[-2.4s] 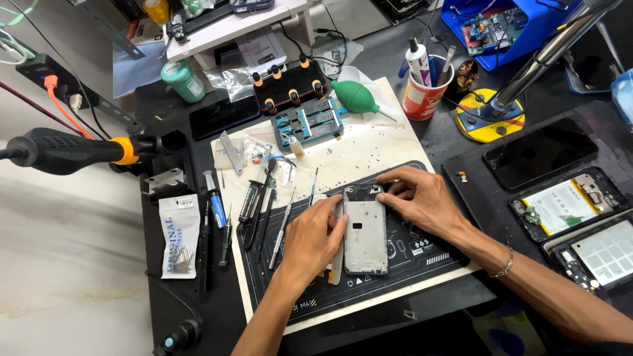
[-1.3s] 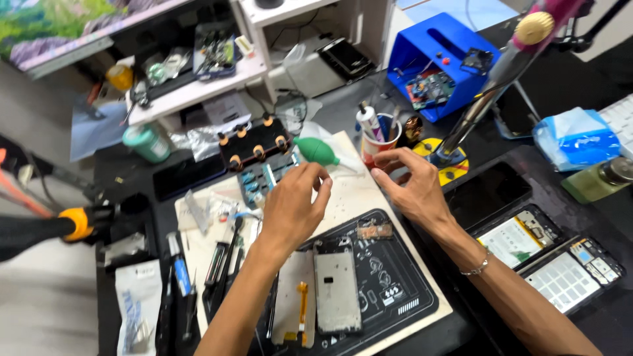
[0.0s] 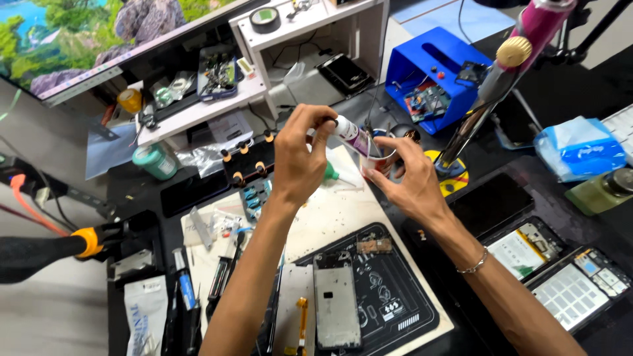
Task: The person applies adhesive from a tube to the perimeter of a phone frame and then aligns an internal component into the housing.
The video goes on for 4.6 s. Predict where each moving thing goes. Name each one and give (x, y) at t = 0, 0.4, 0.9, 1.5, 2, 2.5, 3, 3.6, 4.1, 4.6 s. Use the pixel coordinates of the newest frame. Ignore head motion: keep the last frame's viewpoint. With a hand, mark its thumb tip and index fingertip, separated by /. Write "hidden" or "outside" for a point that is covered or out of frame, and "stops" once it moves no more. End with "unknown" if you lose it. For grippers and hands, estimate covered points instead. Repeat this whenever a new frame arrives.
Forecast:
purple and white glue tube: (356, 137) (312, 227) (300, 261) (295, 261) (293, 259) (291, 254) (292, 252) (298, 241) stops
small black glue cap: (331, 124) (285, 217) (263, 266) (264, 269) (263, 270) (262, 267) (262, 265) (244, 261) (254, 265) hidden
left hand: (332, 122)/(333, 116) (284, 218)/(285, 210) (264, 270)/(259, 263) (263, 275)/(258, 269) (262, 274)/(259, 274) (260, 266)/(256, 274) (261, 267)/(258, 264) (244, 263)/(241, 259) (256, 273)/(252, 261) (260, 269)/(251, 254)
right hand: (367, 175)/(377, 141) (328, 248)/(314, 203) (315, 277)/(290, 248) (316, 272)/(287, 247) (315, 267)/(284, 243) (309, 258)/(282, 238) (313, 256)/(283, 234) (318, 246)/(290, 224) stops

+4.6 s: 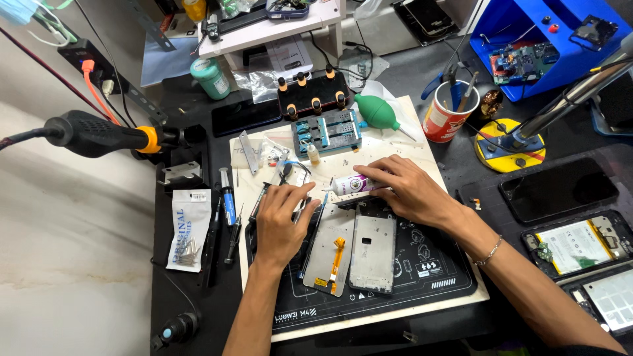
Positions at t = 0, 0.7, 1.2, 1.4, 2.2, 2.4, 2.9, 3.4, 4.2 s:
purple and white glue tube: (359, 184) (353, 190) (354, 190) (353, 189) (355, 186) (355, 186) (352, 190) (353, 190) (342, 200)
left hand: (318, 203)/(312, 187) (314, 199)/(312, 196) (313, 198)/(309, 196) (312, 198)/(307, 196) (300, 196)/(293, 195) (299, 194)/(292, 191) (313, 200)/(309, 198) (305, 197)/(303, 197) (332, 212)/(324, 191)
right hand: (375, 195)/(355, 166) (368, 201)/(348, 171) (367, 201)/(348, 171) (369, 201)/(348, 171) (368, 200)/(349, 168) (368, 200)/(348, 169) (367, 204)/(346, 174) (367, 202)/(346, 172) (364, 211)/(340, 181)

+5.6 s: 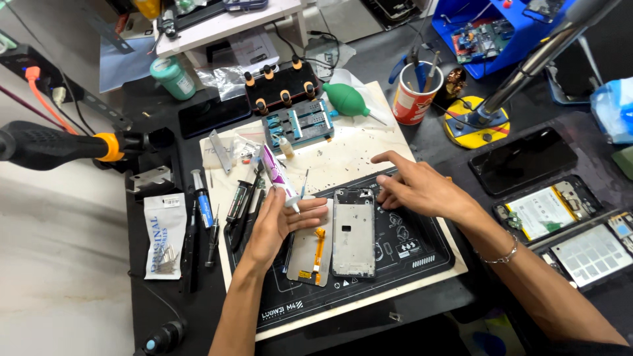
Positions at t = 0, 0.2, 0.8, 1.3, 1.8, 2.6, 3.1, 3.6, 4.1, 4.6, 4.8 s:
purple and white glue tube: (279, 178) (284, 178) (285, 179) (284, 179) (269, 194) (280, 189) (287, 187) (292, 195) stops
left hand: (279, 189)/(301, 188) (286, 194)/(300, 182) (285, 192)/(300, 179) (283, 191)/(301, 184) (288, 206)/(289, 189) (282, 188)/(295, 181) (296, 186)/(302, 180) (302, 193)/(305, 189) stops
right hand: (380, 178)/(372, 164) (380, 189)/(372, 167) (370, 187)/(353, 184) (371, 189)/(352, 199) (362, 197)/(346, 189) (372, 186)/(332, 194) (373, 182)/(333, 190) (373, 182)/(331, 189) (372, 182)/(331, 193) stops

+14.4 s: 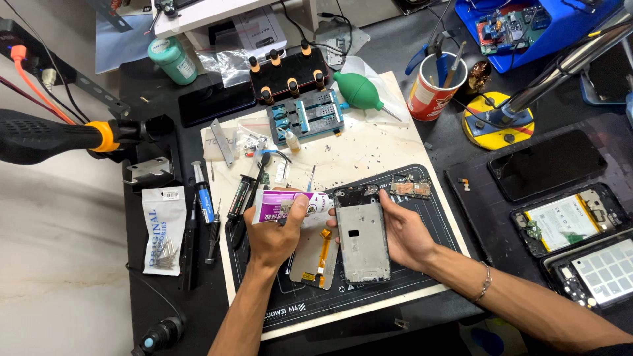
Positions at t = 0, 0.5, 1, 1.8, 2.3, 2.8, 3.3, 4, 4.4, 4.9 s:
left hand: (303, 198)/(303, 195) (304, 198)/(304, 195) (305, 198)/(305, 198) (306, 201)/(306, 198) (307, 201)/(308, 202) (308, 203)/(310, 203) (310, 204)/(311, 203) stops
right hand: (381, 188)/(338, 203) (382, 188)/(338, 202) (382, 188)/(339, 201) (383, 187)/(339, 203) (383, 188)/(340, 201) (385, 188)/(346, 194) stops

